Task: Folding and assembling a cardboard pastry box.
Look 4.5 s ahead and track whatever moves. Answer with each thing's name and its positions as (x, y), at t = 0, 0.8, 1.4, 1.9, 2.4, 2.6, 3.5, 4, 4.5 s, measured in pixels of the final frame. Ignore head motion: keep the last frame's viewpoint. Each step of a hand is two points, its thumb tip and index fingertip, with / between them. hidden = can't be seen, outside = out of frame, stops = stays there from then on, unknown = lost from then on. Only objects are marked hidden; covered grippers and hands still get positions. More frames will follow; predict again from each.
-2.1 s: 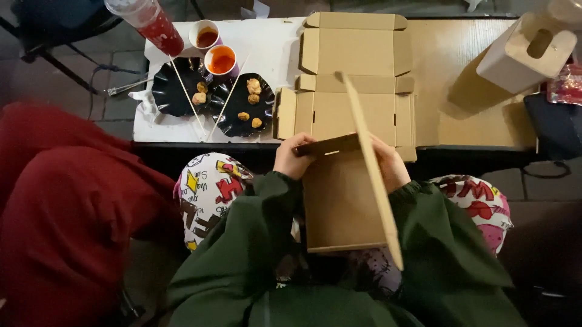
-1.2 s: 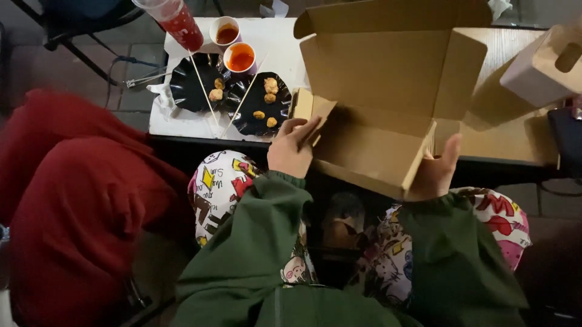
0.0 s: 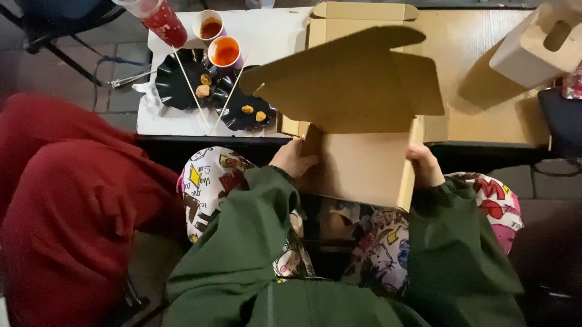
brown cardboard pastry box: (356, 132) (389, 64) (402, 45) (406, 46) (406, 48) (406, 47) (390, 57) (372, 60) (369, 52)
left hand: (319, 159)/(310, 149) (332, 76)/(327, 59) (339, 63)/(329, 69) (331, 64)/(328, 70) (331, 69)/(343, 77) (330, 78)/(326, 85) (336, 66)/(336, 64) (335, 67)/(325, 56) (325, 55)/(320, 53)
right hand: (406, 151)/(391, 147) (435, 61)/(446, 61) (445, 51)/(460, 52) (447, 53)/(458, 43) (447, 54)/(458, 38) (448, 53)/(461, 41) (426, 84)/(450, 48) (399, 98)/(396, 97) (418, 62)/(407, 67)

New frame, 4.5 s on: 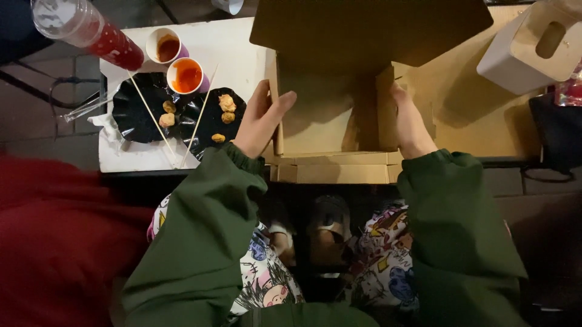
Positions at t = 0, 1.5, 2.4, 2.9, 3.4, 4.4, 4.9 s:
brown cardboard pastry box: (344, 80) (312, 77) (320, 80) (318, 78) (312, 80) (305, 81) (306, 81)
left hand: (292, 92)/(288, 83) (370, 130)/(356, 95) (335, 96)/(336, 101) (352, 107)/(338, 110) (357, 118)/(337, 101) (330, 120)/(337, 100) (355, 117)/(340, 116)
right hand: (399, 90)/(387, 88) (360, 120)/(388, 97) (347, 121)/(348, 108) (350, 119)/(352, 113) (357, 118)/(356, 114) (346, 121)/(353, 109) (347, 125)/(356, 118)

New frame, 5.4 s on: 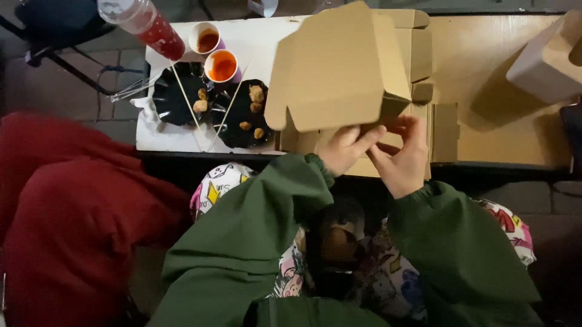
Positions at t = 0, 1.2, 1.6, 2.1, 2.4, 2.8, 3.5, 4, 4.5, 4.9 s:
brown cardboard pastry box: (341, 74) (356, 84) (363, 96) (385, 131) (376, 125) (377, 108) (381, 110) (372, 111) (376, 93) (374, 97)
left hand: (380, 125)/(382, 127) (282, 62)/(285, 38) (287, 70)/(294, 39) (313, 93)/(322, 83) (307, 100)/(309, 98) (295, 90)/(322, 82) (331, 97)/(317, 69) (319, 106)/(307, 83) (324, 92)/(317, 74) (319, 92)/(315, 81)
right hand: (372, 138)/(393, 122) (400, 130)/(403, 88) (419, 103)/(429, 78) (416, 116)/(413, 117) (450, 113)/(414, 102) (459, 106)/(456, 98) (479, 88)/(461, 64) (443, 100)/(446, 77) (450, 91)/(453, 68) (430, 92)/(445, 82)

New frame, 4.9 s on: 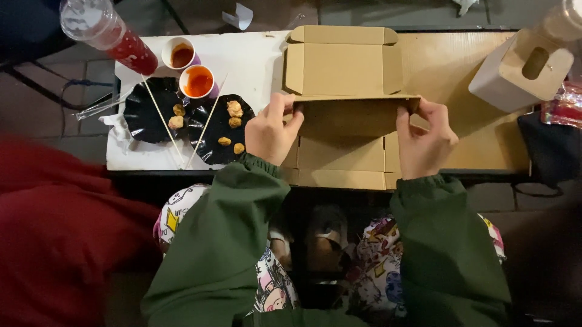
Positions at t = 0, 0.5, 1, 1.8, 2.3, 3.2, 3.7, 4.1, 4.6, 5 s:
brown cardboard pastry box: (350, 115) (353, 118) (352, 125) (351, 123) (346, 122) (351, 120) (360, 126) (455, 114) (485, 153) (460, 145)
left hand: (296, 110)/(292, 100) (295, 112)/(294, 111) (321, 110)/(328, 109) (348, 127)/(349, 105) (348, 126)/(345, 100) (335, 118)/(301, 74) (311, 110)/(311, 85) (328, 147)/(302, 77) (312, 171)/(319, 132) (308, 181)/(312, 150)
right hand: (403, 109)/(416, 101) (418, 112)/(422, 106) (397, 115)/(403, 112) (366, 118)/(359, 106) (352, 126)/(357, 101) (364, 116)/(398, 81) (427, 109)/(395, 110) (469, 147)/(487, 130) (474, 204)/(481, 192) unknown

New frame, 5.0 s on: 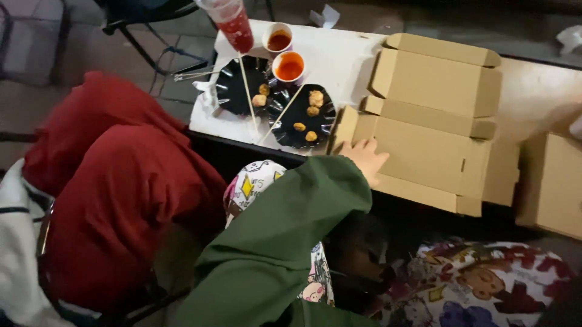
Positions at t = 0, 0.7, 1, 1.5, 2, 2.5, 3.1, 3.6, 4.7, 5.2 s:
wooden skewer: (285, 111) (292, 105) (290, 101) (256, 112) (264, 122) (251, 115) (273, 120) (273, 115) (281, 112) (281, 104)
small fried food ball: (299, 126) (299, 126) (299, 126) (299, 126) (299, 126) (299, 123) (316, 128) (316, 129) (320, 123) (319, 122)
left hand: (376, 183)/(386, 154) (273, 103)/(271, 103) (289, 111)/(281, 112) (256, 105)/(268, 107) (267, 111)/(267, 128) (254, 108)/(256, 123) (276, 113)/(277, 122) (278, 110)/(280, 120) (281, 106)/(281, 118) (289, 100)/(290, 113)

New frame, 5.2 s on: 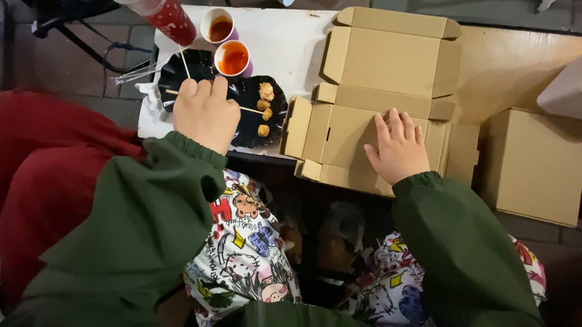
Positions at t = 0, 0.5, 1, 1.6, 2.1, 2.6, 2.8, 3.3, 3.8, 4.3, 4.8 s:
wooden skewer: (215, 102) (215, 98) (179, 104) (212, 89) hidden hidden hidden (264, 73) (231, 89) (238, 87) (238, 87)
small fried food ball: (267, 114) (251, 100) (250, 104) (252, 101) hidden hidden hidden hidden hidden hidden hidden
small fried food ball: (263, 104) (251, 88) (255, 99) stops
left hand: (218, 97)/(220, 112) (212, 100)/(217, 112) (195, 93)/(188, 110) (198, 90)/(207, 100) (210, 158)/(208, 161) (267, 232)/(244, 238) (298, 118)/(281, 123) (229, 95)/(223, 95) (229, 102)/(210, 92) (253, 96)/(226, 78) (296, 128)/(287, 111)

